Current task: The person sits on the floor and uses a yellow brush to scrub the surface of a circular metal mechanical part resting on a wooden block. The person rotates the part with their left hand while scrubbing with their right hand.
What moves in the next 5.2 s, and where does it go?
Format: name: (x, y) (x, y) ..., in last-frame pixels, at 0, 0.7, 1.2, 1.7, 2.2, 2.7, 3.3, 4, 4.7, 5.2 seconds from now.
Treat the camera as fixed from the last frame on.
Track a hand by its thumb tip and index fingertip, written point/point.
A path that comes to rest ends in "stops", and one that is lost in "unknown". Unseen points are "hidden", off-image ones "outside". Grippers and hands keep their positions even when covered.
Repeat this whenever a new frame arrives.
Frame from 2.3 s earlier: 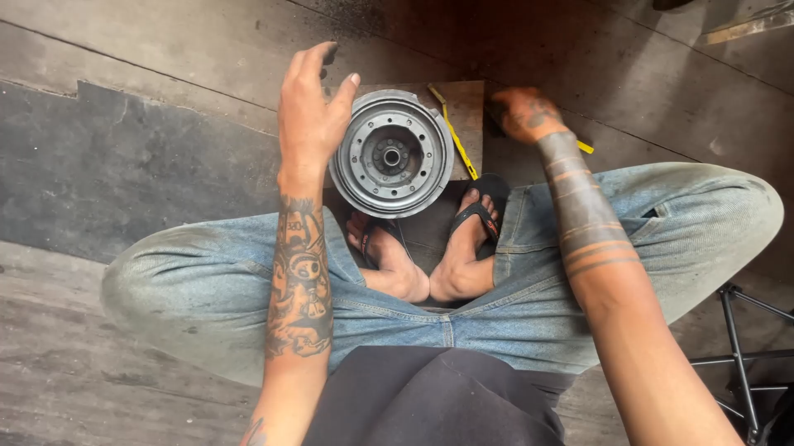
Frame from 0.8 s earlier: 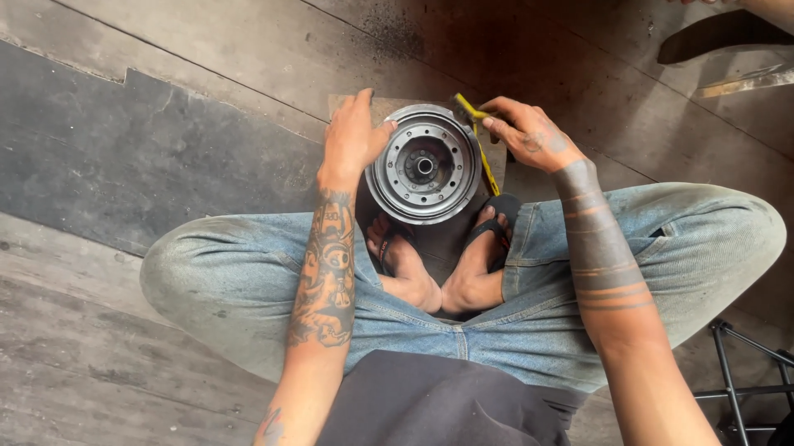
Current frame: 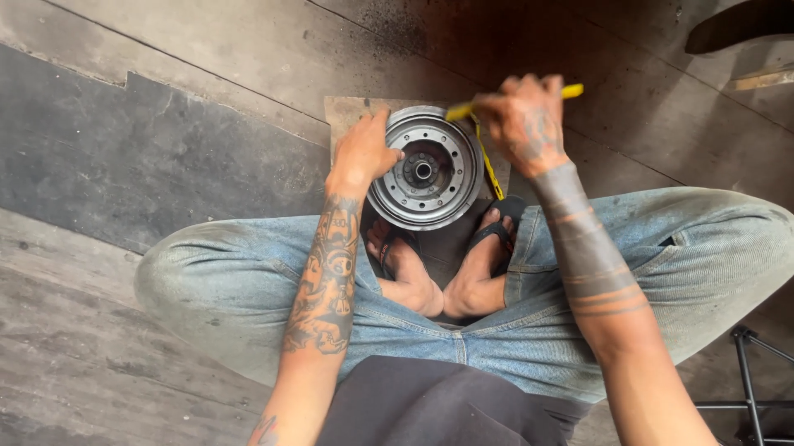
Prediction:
yellow wire brush: (515, 102) (508, 115) (506, 119) (504, 128) (521, 117) (503, 121) (495, 163) (499, 114) (441, 108) (491, 85)
left hand: (403, 153)/(386, 113) (402, 154)/(387, 110) (403, 154)/(388, 110) (402, 154)/(387, 109) (402, 154)/(387, 110) (401, 153)/(387, 111) (402, 155)/(387, 115) (399, 154)/(382, 111) (346, 149)/(338, 120) (354, 144)/(345, 109)
right hand: (476, 107)/(474, 114) (473, 126)/(471, 122) (472, 129)/(469, 130) (473, 139)/(472, 140) (494, 132)/(489, 132) (471, 136)/(469, 131) (483, 155)/(486, 158) (468, 122)/(468, 117) (416, 129)/(419, 127) (451, 94)/(456, 93)

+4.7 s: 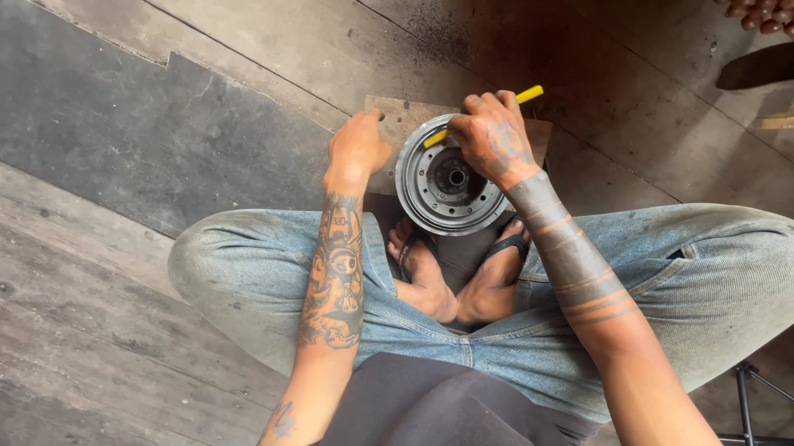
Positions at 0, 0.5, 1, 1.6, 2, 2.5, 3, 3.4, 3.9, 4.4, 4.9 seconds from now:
yellow wire brush: (483, 116) (537, 99) (464, 147) (595, 93) (502, 113) (504, 105) (563, 128) (525, 130) (574, 150) (527, 123) (598, 144)
left hand: (382, 148)/(376, 119) (393, 144)/(387, 109) (390, 133)/(386, 113) (390, 133)/(385, 113) (409, 142)/(400, 117) (416, 145)/(409, 115) (422, 147)/(415, 121) (416, 166)/(401, 132) (424, 143)/(428, 118) stops
right hand: (455, 135)/(458, 133) (495, 104)/(501, 104) (437, 147)/(442, 152) (557, 97)/(562, 87) (473, 122)/(475, 119) (472, 120)/(475, 115) (531, 125)/(527, 118) (499, 132)/(494, 125) (543, 149)/(546, 141) (501, 118)/(503, 112) (583, 128)/(592, 121)

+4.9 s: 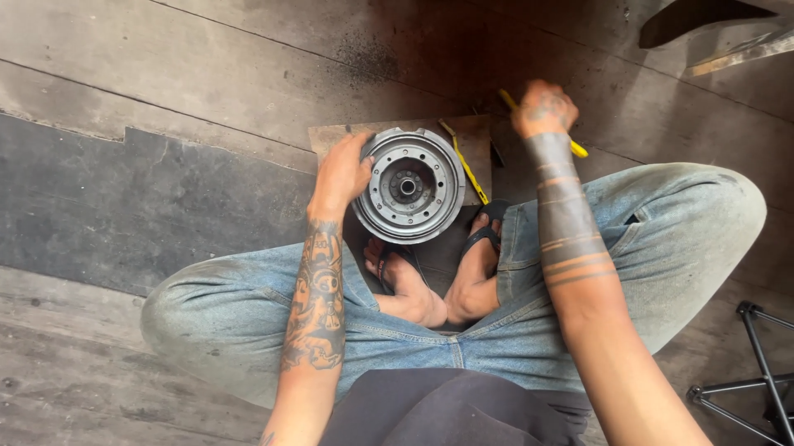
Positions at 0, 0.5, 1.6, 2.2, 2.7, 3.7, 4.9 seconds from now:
yellow wire brush: (542, 124) hidden hidden (546, 165) stops
yellow wire brush: (466, 166) (466, 166) (482, 140) (459, 132) (467, 140) (485, 115) (468, 131)
left hand: (372, 160)/(373, 136) (380, 162)/(368, 135) (383, 170)/(367, 127) stops
right hand: (523, 112)/(530, 103) (490, 143)/(488, 144) (483, 152)/(495, 138) (466, 148)/(454, 141) (475, 156)/(467, 152) (483, 130)/(476, 118) (464, 148)/(457, 133)

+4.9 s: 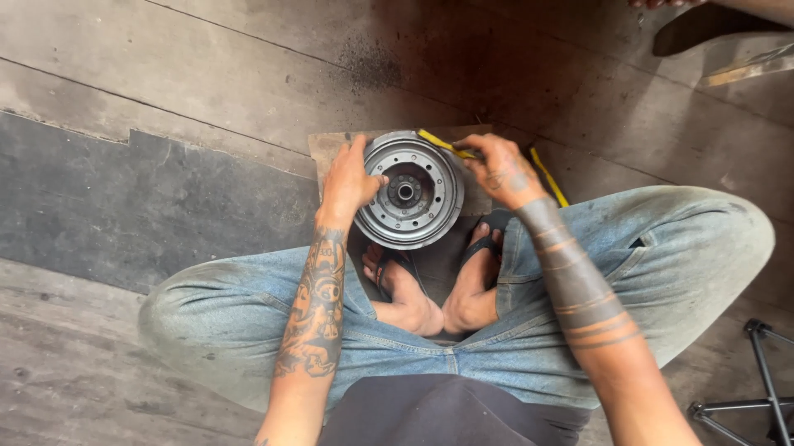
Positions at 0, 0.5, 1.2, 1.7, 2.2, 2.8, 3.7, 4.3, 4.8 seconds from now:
round metal flywheel: (406, 190) (407, 191) (406, 191) (408, 193) (408, 194) (399, 182) (393, 175) stops
yellow wire brush: (463, 154) (466, 155) (469, 160) (465, 160) (511, 124) (481, 164) (450, 149) (456, 152) (456, 152)
left hand: (386, 180)/(370, 142) (389, 180)/(370, 142) (391, 182)/(367, 141) (391, 182)/(371, 144) (391, 182)/(376, 142) (383, 161)/(380, 119) (425, 203)/(371, 122) stops
right hand: (463, 162)/(456, 147) (465, 163)/(458, 149) (467, 168)/(461, 154) (464, 167)/(458, 153) (517, 133)/(518, 101) (481, 164)/(481, 158) (451, 148)/(435, 129) (454, 157)/(439, 138) (452, 156)/(435, 139)

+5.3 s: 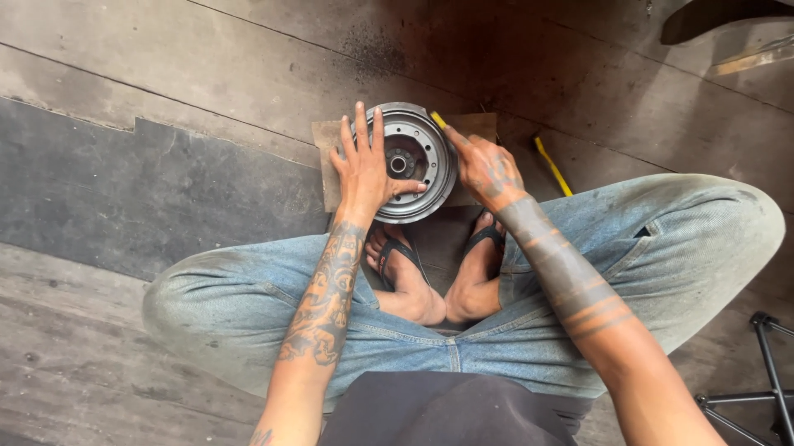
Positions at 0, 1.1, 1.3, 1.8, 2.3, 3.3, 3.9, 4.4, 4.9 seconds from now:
yellow wire brush: (463, 145) (460, 144) (462, 146) (462, 145) (463, 147) (462, 146) (462, 146) (464, 148) (497, 126)
right hand: (460, 150)/(444, 130) (459, 151)/(446, 126) (461, 155)/(447, 129) (459, 148)/(444, 128) (460, 152)/(445, 133) (459, 151)/(445, 132) (461, 148)/(445, 131) (463, 152)/(448, 133) (493, 124)/(482, 108)

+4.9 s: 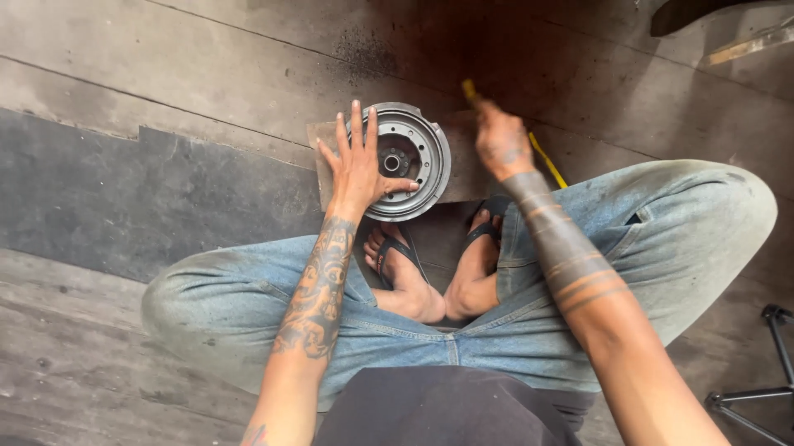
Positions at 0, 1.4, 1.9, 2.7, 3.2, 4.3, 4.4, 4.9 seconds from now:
yellow wire brush: (488, 120) (464, 157) (461, 158) (457, 139) (451, 133) (470, 127) (454, 126) (444, 128)
left hand: (421, 190)/(373, 108) (444, 205)/(409, 122) (439, 208)/(409, 123) (426, 215)/(413, 128) (412, 220)/(417, 132) (365, 155)/(334, 124) stops
right hand: (483, 118)/(472, 103) (468, 158)/(464, 156) (455, 149)/(454, 145) (449, 134)/(446, 128) (439, 129)/(435, 122) (453, 125)/(451, 124) (442, 125)/(441, 122) (429, 126)/(426, 120)

